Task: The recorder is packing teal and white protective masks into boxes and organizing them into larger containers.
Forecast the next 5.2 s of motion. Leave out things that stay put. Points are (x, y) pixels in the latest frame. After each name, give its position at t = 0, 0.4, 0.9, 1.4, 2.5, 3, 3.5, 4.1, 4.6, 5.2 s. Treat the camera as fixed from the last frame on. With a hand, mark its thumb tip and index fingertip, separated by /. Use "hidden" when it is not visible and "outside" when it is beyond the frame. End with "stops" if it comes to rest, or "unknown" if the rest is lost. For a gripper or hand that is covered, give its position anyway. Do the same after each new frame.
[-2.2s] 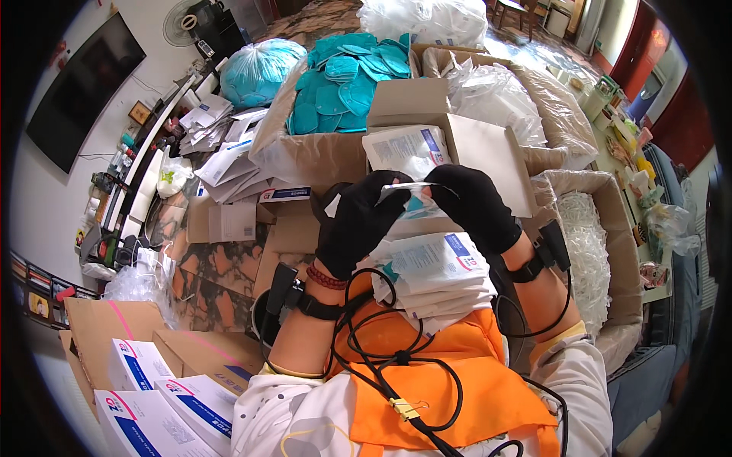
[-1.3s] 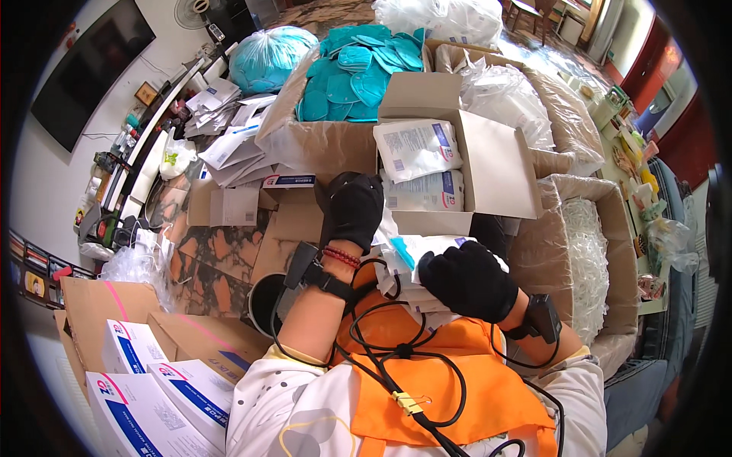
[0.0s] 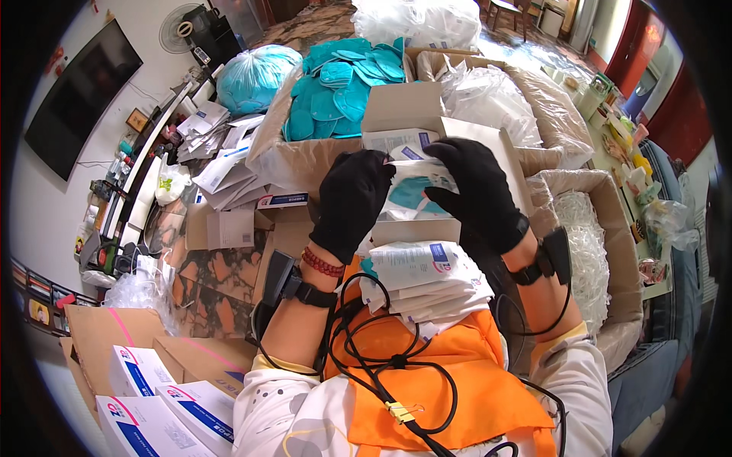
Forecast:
white mask packet: (417, 192) (421, 222) (417, 235) (403, 244) (407, 262) (424, 252) (424, 255) (424, 255) hidden hidden
white mask packet: (409, 151) (409, 151) (409, 151) (409, 151) (409, 151) (400, 168) (429, 171) (421, 221) (408, 257) (404, 268)
left hand: (387, 168)/(385, 164) (375, 190)/(386, 187) (406, 204)/(408, 201) (361, 188)/(354, 186) (365, 195)/(356, 199) (419, 209)/(402, 179) (403, 184)/(399, 174) (418, 194)/(415, 190) (362, 184)/(357, 185) (396, 222)/(400, 191)
right hand: (434, 187)/(434, 156) (435, 205)/(433, 188) (422, 222)/(423, 214) (423, 238)/(431, 232) (401, 294)/(400, 286) (383, 302)/(384, 287) (453, 198)/(454, 168) (417, 202)/(416, 197) (398, 297)/(397, 292) (383, 297)/(387, 275)

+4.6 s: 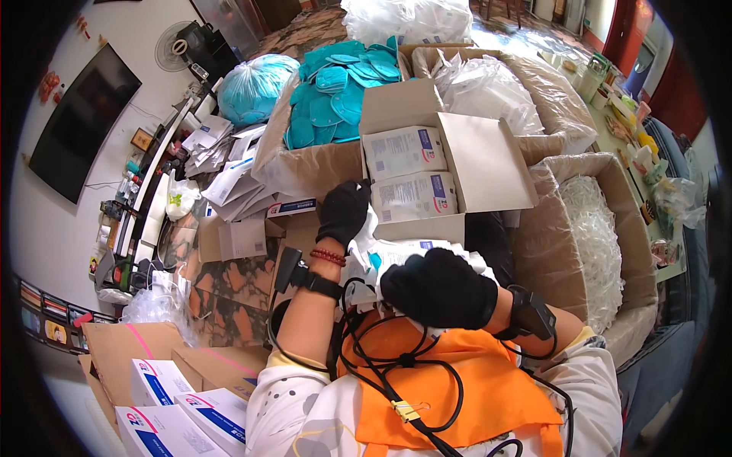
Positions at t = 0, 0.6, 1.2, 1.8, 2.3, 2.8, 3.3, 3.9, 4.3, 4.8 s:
white mask packet: (414, 197) (424, 197) (405, 181) (413, 195) (411, 209) (412, 237) (413, 235) (438, 258) (431, 254) (426, 253)
white mask packet: hidden hidden (405, 199) (405, 199) (405, 199) (405, 199) (405, 199) (427, 208) (368, 122) (408, 205)
left hand: (366, 186)/(361, 187) (402, 221)/(405, 190) (390, 192)/(388, 181) (379, 185)/(377, 179) (398, 176)/(396, 177) (390, 173)/(388, 170) (366, 161)/(364, 161) (426, 242)/(411, 206) (366, 140)/(365, 137) (404, 194)/(398, 181)
right hand: (405, 295)/(403, 290) (392, 296)/(395, 274) (426, 184)/(423, 175) (430, 173)/(435, 172) (406, 188)/(409, 189) (406, 230)/(404, 224) (430, 239)/(437, 236) (404, 288)/(406, 272) (400, 288)/(404, 273) (436, 185)/(444, 186)

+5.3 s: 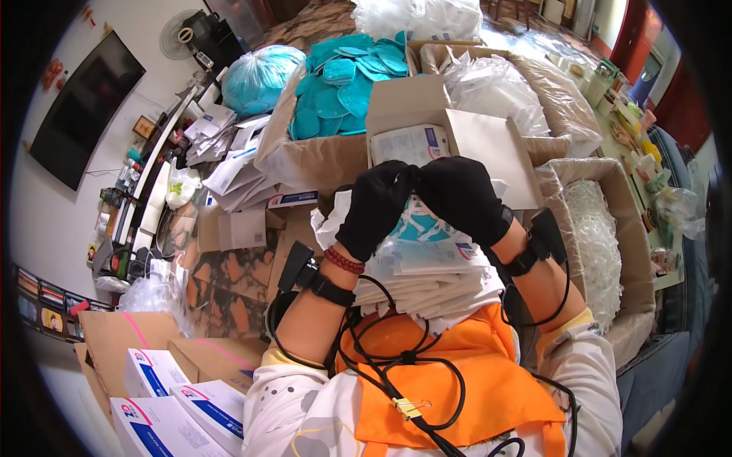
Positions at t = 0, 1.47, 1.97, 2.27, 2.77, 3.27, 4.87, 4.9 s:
white mask packet: (421, 224) (435, 216) hidden hidden hidden hidden hidden hidden
bunch of white mask packets: hidden (428, 229) (431, 209) (427, 208) (407, 105) (411, 160) (420, 164) (418, 165)
left hand: (414, 171)/(414, 175) (422, 255)/(421, 211) (404, 240)/(405, 198) (414, 228)/(411, 198) (399, 131)/(388, 108) (397, 179)/(390, 147) (384, 124)/(385, 137) (384, 124)/(386, 137)
right hand: (420, 186)/(421, 184) (453, 241)/(445, 218) (468, 223)/(469, 197) (457, 203)/(449, 189) (445, 159)/(463, 95) (430, 177)/(448, 117) (446, 186)/(446, 146) (444, 186)/(443, 144)

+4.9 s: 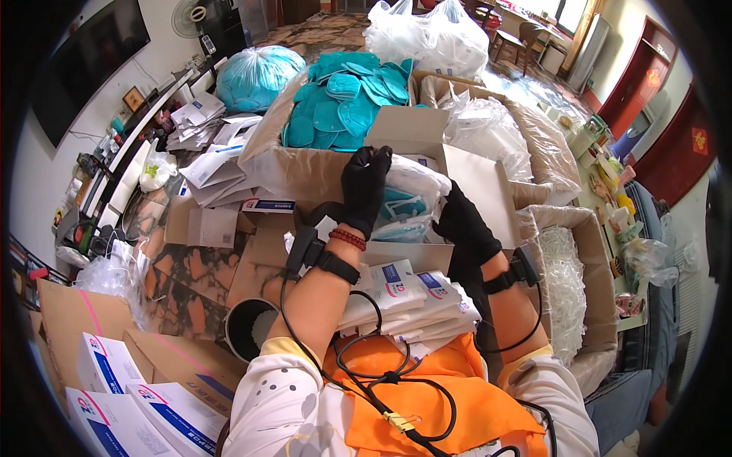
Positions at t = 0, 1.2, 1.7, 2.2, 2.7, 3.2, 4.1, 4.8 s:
bunch of white mask packets: (408, 194) (432, 205) (444, 177) (464, 177) (477, 183) (500, 180) (479, 189) (531, 200)
bunch of teal masks with white straps: hidden hidden hidden hidden hidden (403, 199) (380, 198) (405, 193)
left hand: (385, 149)/(383, 162) (368, 171)/(376, 167) (400, 201)/(388, 161) (399, 212)/(391, 204) (419, 169)/(407, 157) (388, 171)/(374, 159) (443, 195)/(433, 188) (404, 184)/(394, 169)
right hand: (429, 217)/(435, 177) (464, 200)/(467, 195) (485, 181)/(485, 185) (519, 173)/(512, 177) (534, 176)/(524, 182) (528, 195)/(542, 174) (511, 185)/(501, 187) (534, 217)/(545, 197)

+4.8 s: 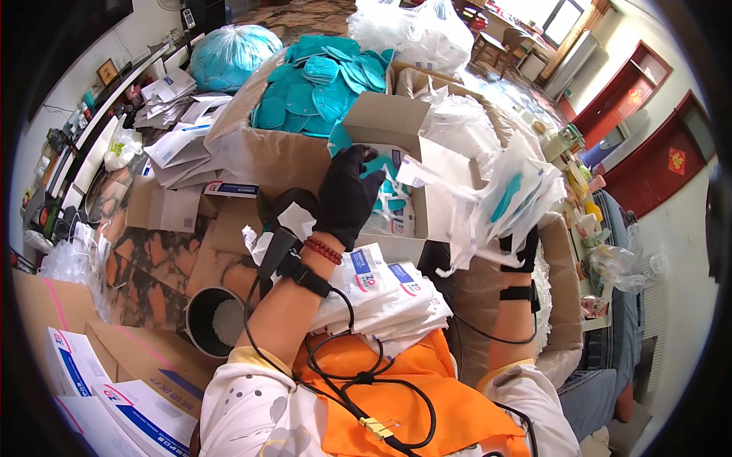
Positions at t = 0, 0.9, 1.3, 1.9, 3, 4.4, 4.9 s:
bunch of white mask packets: (506, 200) (497, 201) (491, 203) (484, 208) (453, 215) (536, 162) (523, 99)
left hand: (380, 173)/(371, 157) (461, 215)/(458, 204) (458, 217)/(451, 208) (443, 206)/(448, 181) (417, 241)/(423, 206) (361, 173)/(349, 151) (377, 206)/(374, 190)
right hand: (507, 217)/(520, 198) (503, 208)/(492, 193) (497, 212)/(496, 196) (485, 221)/(498, 200) (489, 211)/(478, 207) (516, 197)/(521, 192) (531, 125)/(523, 113)

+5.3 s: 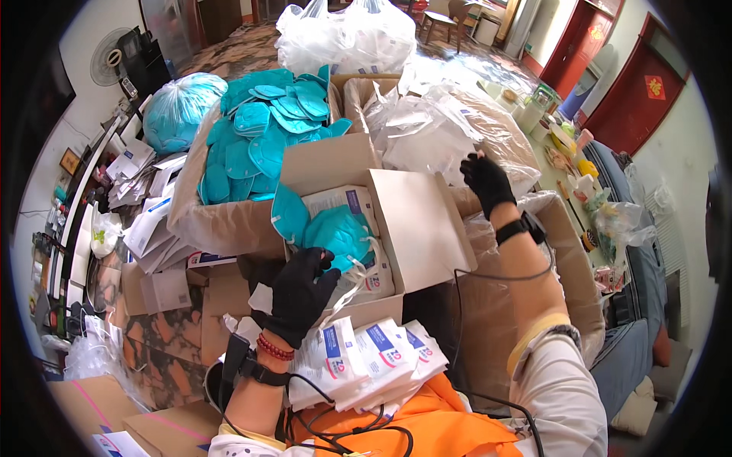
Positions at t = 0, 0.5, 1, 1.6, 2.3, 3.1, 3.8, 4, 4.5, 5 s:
stack of white mask packets: (360, 361) (360, 361) (340, 362) (337, 367) (341, 314) (300, 294) (351, 249) (332, 279) (308, 331) (308, 331)
mask packet with teal mask showing: hidden hidden hidden hidden hidden hidden (189, 194) (238, 185) (307, 161) (359, 223)
left hand: (334, 274)/(326, 260) (342, 312)/(331, 295) (280, 348)/(275, 336) (319, 348)/(304, 332) (265, 334)/(278, 322) (251, 286)/(249, 248) (181, 244)/(186, 219) (218, 239)/(220, 216) (268, 191)/(263, 171) (302, 226)/(298, 211)
right hand: (472, 158)/(463, 161) (454, 302)/(448, 283) (410, 351)/(389, 313) (385, 343)/(368, 335) (411, 293)/(406, 279) (369, 258)/(365, 232) (431, 193)/(430, 184) (391, 225)/(386, 217) (383, 233)/(373, 185) (413, 211)/(413, 202)

